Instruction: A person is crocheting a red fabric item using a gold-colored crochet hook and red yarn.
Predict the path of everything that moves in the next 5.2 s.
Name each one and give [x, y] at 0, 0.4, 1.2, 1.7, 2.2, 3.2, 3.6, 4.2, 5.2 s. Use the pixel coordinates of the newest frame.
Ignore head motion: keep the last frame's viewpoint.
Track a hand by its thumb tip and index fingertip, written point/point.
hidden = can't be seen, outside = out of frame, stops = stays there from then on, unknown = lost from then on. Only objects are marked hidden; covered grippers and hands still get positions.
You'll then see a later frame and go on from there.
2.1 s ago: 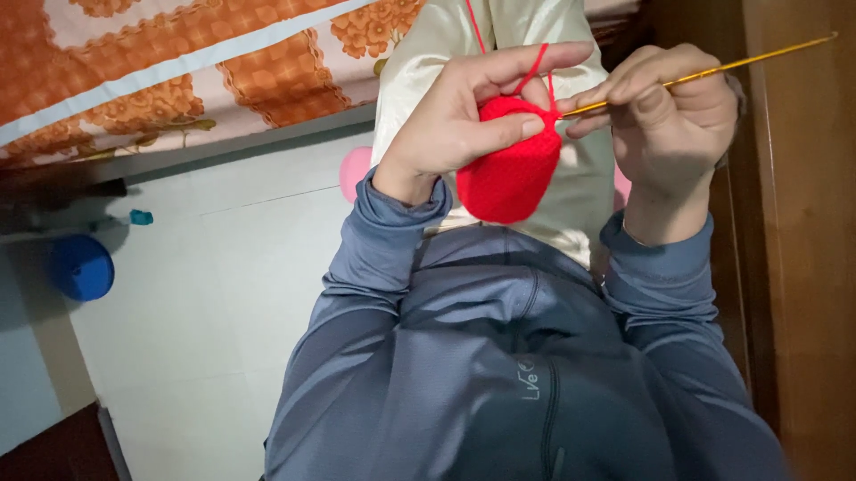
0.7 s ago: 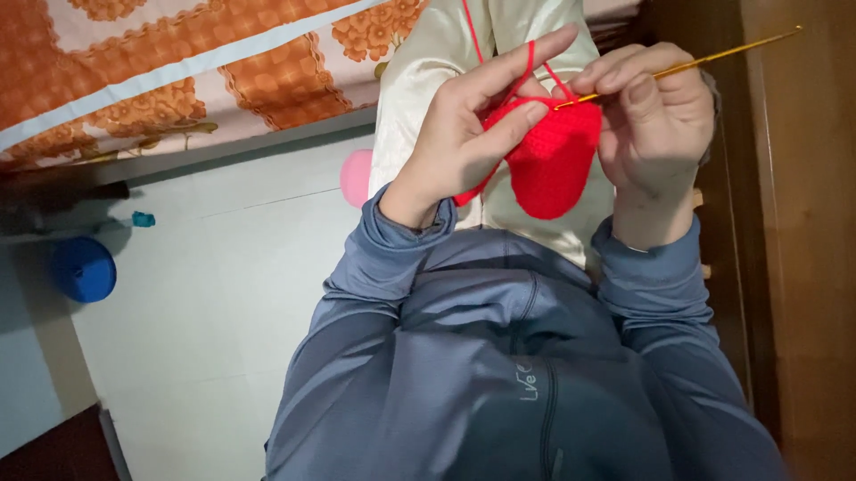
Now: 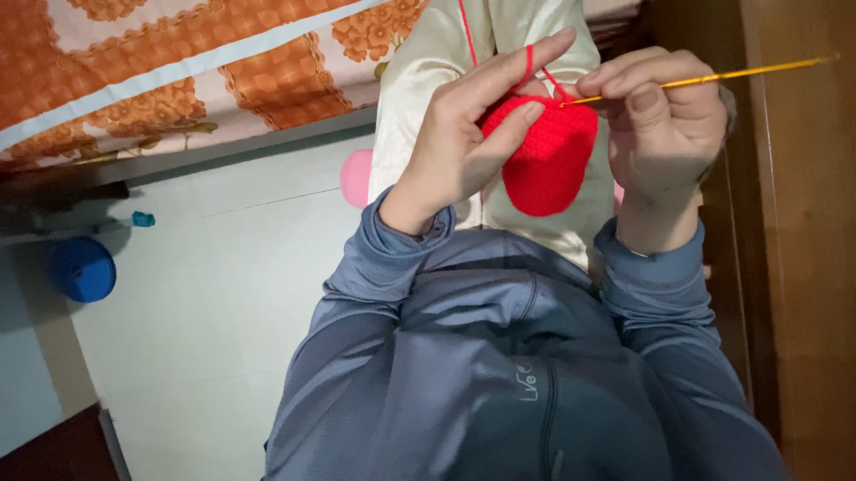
red crocheted piece: [546, 158] [558, 140] [551, 172] [530, 149] [555, 153] [553, 157] [540, 161] [518, 172] [556, 155]
gold crochet hook: [698, 80] [678, 134] [641, 166] [672, 155] [664, 123] [658, 122] [682, 126] [700, 124] [644, 104]
left hand: [538, 99]/[561, 39] [534, 93]/[577, 48] [576, 111]/[593, 34] [534, 97]/[559, 56] [543, 94]/[570, 51] [570, 111]/[565, 18] [551, 108]/[564, 22] [541, 121]/[581, 53] [567, 100]/[582, 32]
right hand: [640, 88]/[612, 87] [611, 104]/[584, 92] [609, 141]/[595, 120] [641, 141]/[610, 127] [628, 116]/[612, 93] [614, 111]/[592, 96] [624, 112]/[606, 93] [638, 116]/[618, 119] [582, 98]/[578, 87]

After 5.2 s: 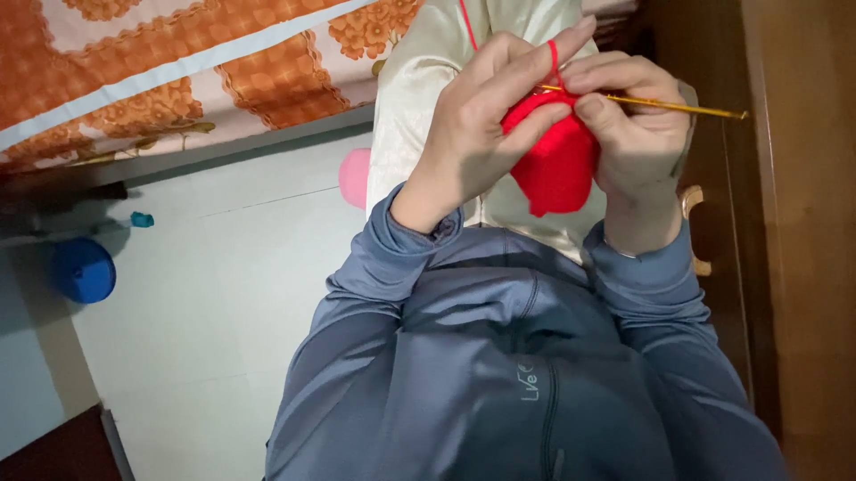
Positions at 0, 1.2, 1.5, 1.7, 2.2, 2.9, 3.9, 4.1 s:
red crocheted piece: [554, 154] [543, 156] [542, 155] [543, 155] [542, 151] [543, 156] [547, 132] [544, 135]
gold crochet hook: [642, 102] [629, 69] [629, 69] [632, 68] [650, 85] [679, 79] [662, 131] [672, 104]
left hand: [565, 98]/[579, 29] [543, 96]/[566, 32] [544, 98]/[567, 33] [546, 95]/[568, 31] [539, 96]/[562, 31] [530, 101]/[569, 51] [527, 83]/[563, 41] [523, 85]/[555, 38]
right hand: [579, 95]/[576, 84] [620, 73]/[608, 44] [620, 72]/[606, 41] [621, 71]/[610, 41] [613, 87]/[594, 85] [626, 94]/[602, 87] [591, 93]/[573, 83] [600, 84]/[579, 77]

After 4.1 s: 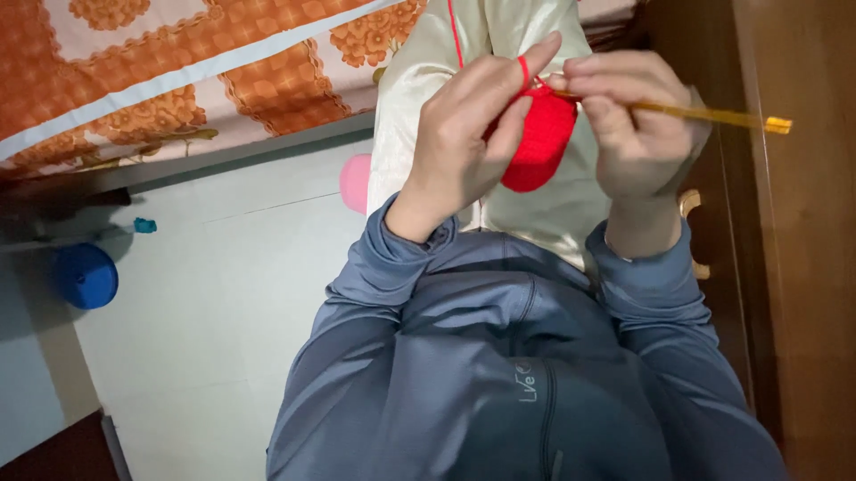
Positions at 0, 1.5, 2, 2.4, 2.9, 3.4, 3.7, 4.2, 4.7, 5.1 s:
red crocheted piece: [539, 139] [443, 113] [480, 132] [511, 153] [515, 159] [533, 160] [538, 162] [544, 161] [522, 163] [519, 162]
gold crochet hook: [663, 108] [435, 11] [548, 55] [598, 79] [591, 114] [605, 107] [608, 98] [612, 95] [613, 90] [643, 88]
left hand: [518, 91]/[548, 45] [390, 56]/[366, 11] [457, 85]/[450, 38] [507, 105]/[509, 44] [514, 104]/[527, 48] [515, 113]/[533, 50] [458, 107]/[485, 114] [510, 118]/[517, 38] [514, 116]/[520, 38] [511, 111]/[518, 35]

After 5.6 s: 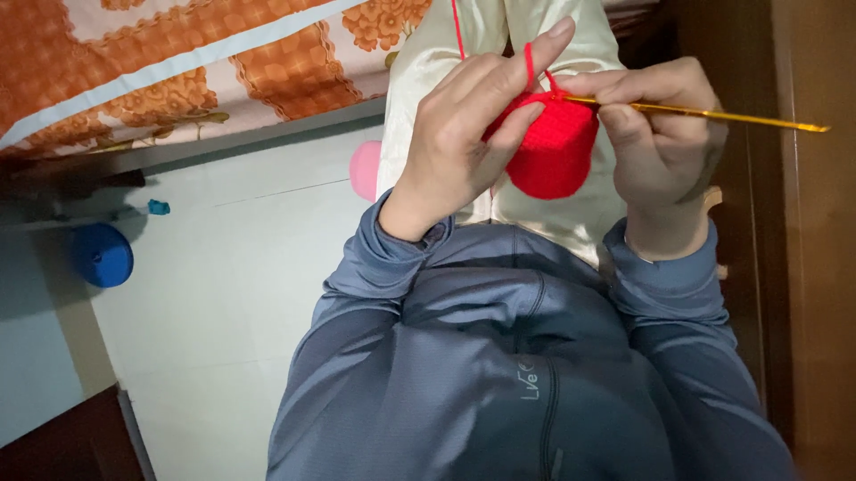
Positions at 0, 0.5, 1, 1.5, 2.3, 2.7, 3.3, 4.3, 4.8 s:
red crocheted piece: [550, 147] [547, 150] [552, 162] [551, 157] [553, 154] [554, 152] [552, 154] [553, 144] [535, 163]
gold crochet hook: [690, 112] [677, 100] [644, 83] [680, 83] [699, 103] [708, 110] [699, 100] [626, 147] [653, 169]
left hand: [538, 92]/[556, 35] [537, 91]/[547, 27] [546, 110]/[552, 24] [545, 105]/[554, 28] [542, 100]/[553, 31] [547, 99]/[561, 38] [548, 98]/[559, 35] [566, 89]/[551, 14] [547, 91]/[556, 28]
right hand: [614, 101]/[604, 91] [602, 104]/[589, 90] [607, 88]/[590, 84] [617, 99]/[605, 92] [616, 106]/[597, 95] [622, 101]/[603, 93] [624, 103]/[604, 94] [589, 100]/[576, 82] [591, 127]/[581, 122]

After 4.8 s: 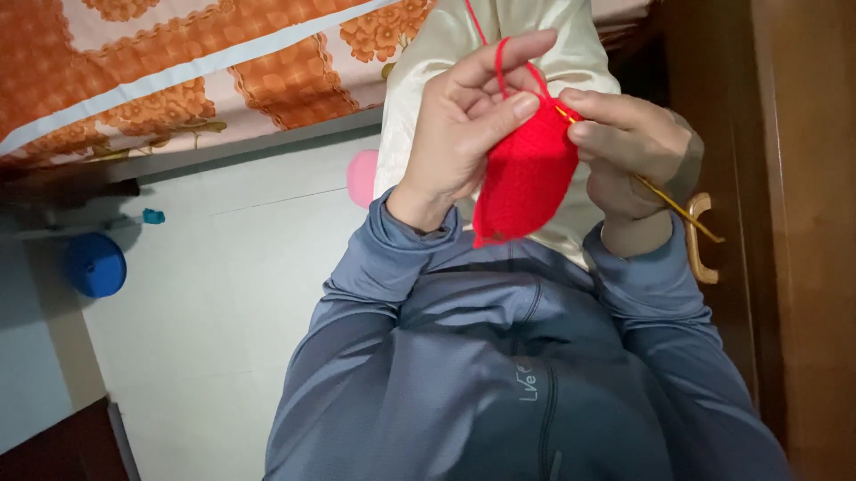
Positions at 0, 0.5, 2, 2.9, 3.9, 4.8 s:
red crocheted piece: [527, 171] [533, 157] [542, 160] [510, 173] [551, 159] [555, 167]
gold crochet hook: [639, 176] [667, 139] [618, 86] [684, 124] [663, 98] [653, 89]
left hand: [537, 103]/[545, 44] [529, 92]/[545, 65] [538, 97]/[533, 28] [530, 128]/[562, 55] [566, 122]/[569, 39] [543, 121]/[559, 43]
right hand: [580, 137]/[570, 132] [611, 124]/[591, 116] [602, 84]/[582, 76] [603, 111]/[595, 119] [603, 102]/[589, 97] [596, 96]/[587, 95]

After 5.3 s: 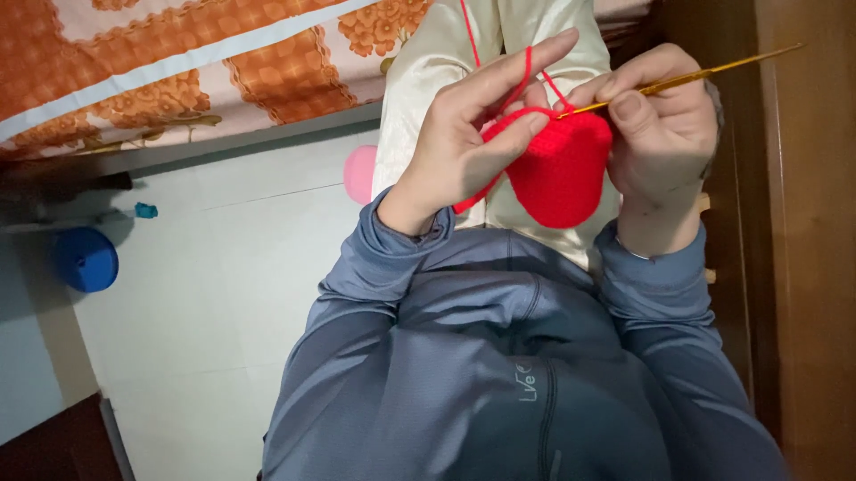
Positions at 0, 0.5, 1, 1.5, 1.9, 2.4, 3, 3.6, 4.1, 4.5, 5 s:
red crocheted piece: [558, 164] [562, 156] [558, 144] [541, 139] [539, 166] [535, 154] [552, 169] [541, 167] [523, 162] [499, 170] [543, 145]
gold crochet hook: [679, 80] [700, 102] [662, 149] [630, 159] [633, 158] [663, 146] [647, 98] [651, 124] [666, 136] [675, 132] [645, 98]
left hand: [546, 111]/[566, 39] [541, 102]/[572, 39] [533, 85]/[571, 44] [546, 89]/[545, 23] [552, 104]/[567, 32] [523, 98]/[544, 58] [556, 108]/[587, 87] [560, 116]/[548, 18] [546, 116]/[557, 33] [521, 122]/[564, 51] [562, 107]/[571, 36]
right hand: [620, 96]/[609, 89] [613, 103]/[608, 95] [578, 107]/[570, 99] [576, 106]/[564, 92] [580, 109]/[581, 117] [595, 123]/[580, 128] [602, 80]/[592, 70] [584, 108]/[578, 98] [582, 113]/[571, 114] [584, 116]/[573, 117] [588, 97]/[578, 86]

